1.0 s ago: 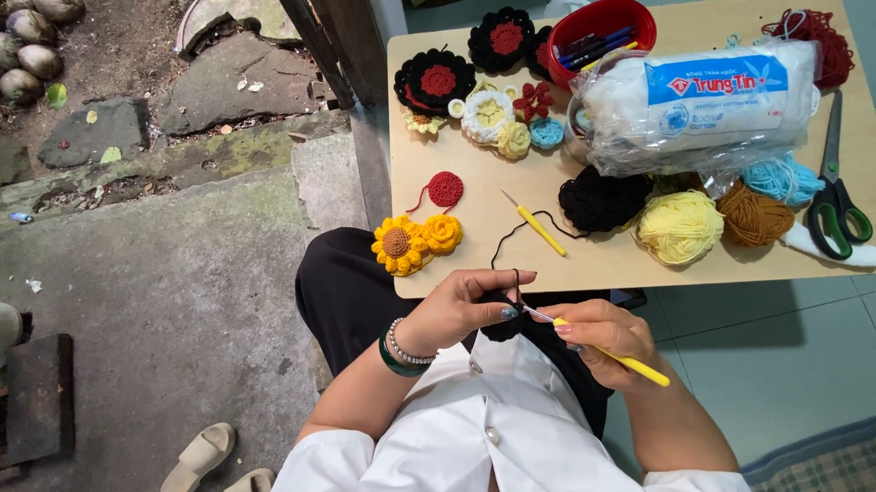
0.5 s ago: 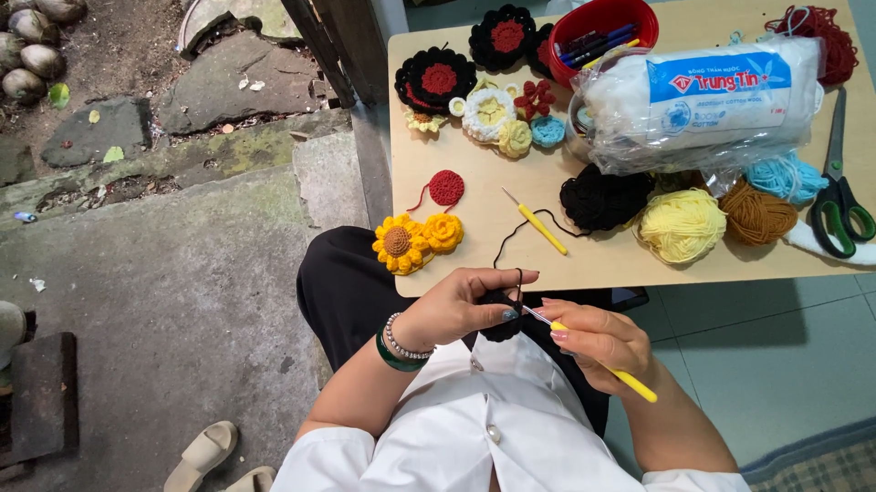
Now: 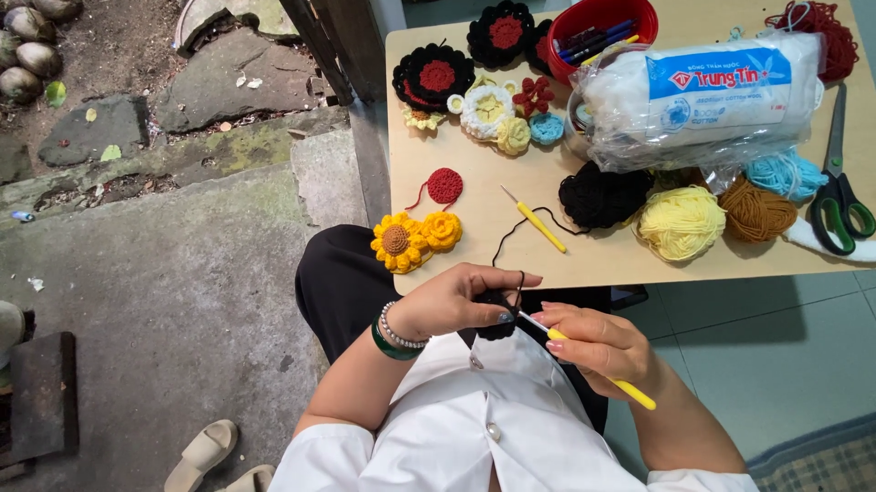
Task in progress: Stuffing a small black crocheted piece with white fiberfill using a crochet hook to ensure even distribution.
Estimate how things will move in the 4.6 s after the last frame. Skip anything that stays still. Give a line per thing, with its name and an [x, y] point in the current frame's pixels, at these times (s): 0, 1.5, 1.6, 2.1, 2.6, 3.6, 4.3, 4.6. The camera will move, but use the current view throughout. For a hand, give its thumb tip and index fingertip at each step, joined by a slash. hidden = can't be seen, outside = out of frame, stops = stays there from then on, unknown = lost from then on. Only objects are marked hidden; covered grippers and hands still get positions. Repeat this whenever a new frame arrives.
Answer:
yellow-handled crochet hook: [589, 359] [591, 369] [591, 367] [597, 332] [585, 313] [600, 325] [603, 347] [606, 349]
small black crocheted piece: [495, 318] [506, 313] [509, 310] [512, 313] [517, 301] [504, 320] stops
left hand: [509, 315]/[534, 278] [518, 315]/[551, 273] [522, 307]/[546, 264] [521, 296]/[536, 258] [519, 293]/[526, 248] [512, 315]/[534, 259] [506, 328]/[543, 276] [513, 331]/[543, 274]
right hand: [553, 348]/[543, 350] [574, 368]/[561, 352] [577, 370]/[567, 350] [587, 332]/[568, 324] [566, 305]/[562, 296] [582, 333]/[573, 327] [573, 351]/[563, 351] [577, 353]/[565, 349]

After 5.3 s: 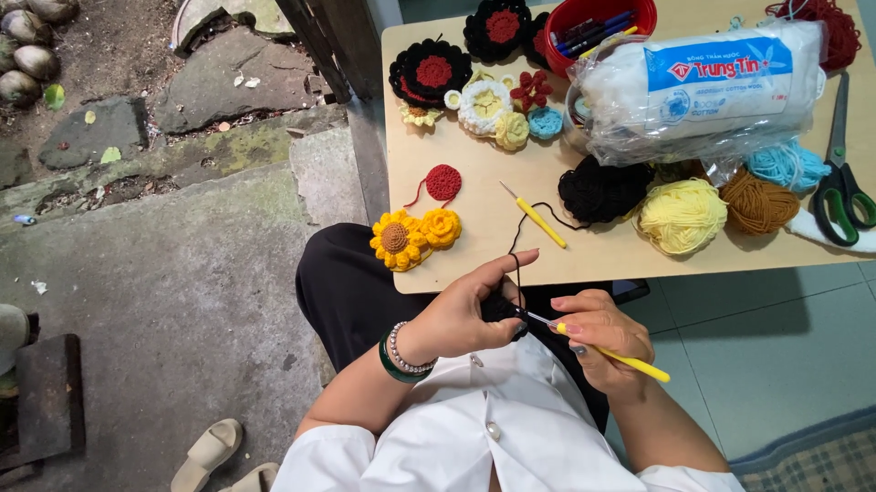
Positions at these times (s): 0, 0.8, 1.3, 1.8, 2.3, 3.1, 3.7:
yellow-handled crochet hook: [598, 346] [598, 358] [594, 341] [596, 329] [603, 320] [600, 314] [599, 330]
left hand: [516, 324]/[532, 254] [503, 332]/[538, 271] [523, 321]/[537, 246] [524, 319]/[525, 245] [526, 330]/[536, 253] [518, 328]/[530, 253] [509, 329]/[531, 261]
right hand: [572, 345]/[565, 338] [570, 359]/[561, 357] [579, 338]/[569, 333] [574, 325]/[565, 320] [583, 320]/[574, 319] [580, 315]/[571, 310] [577, 336]/[566, 335]

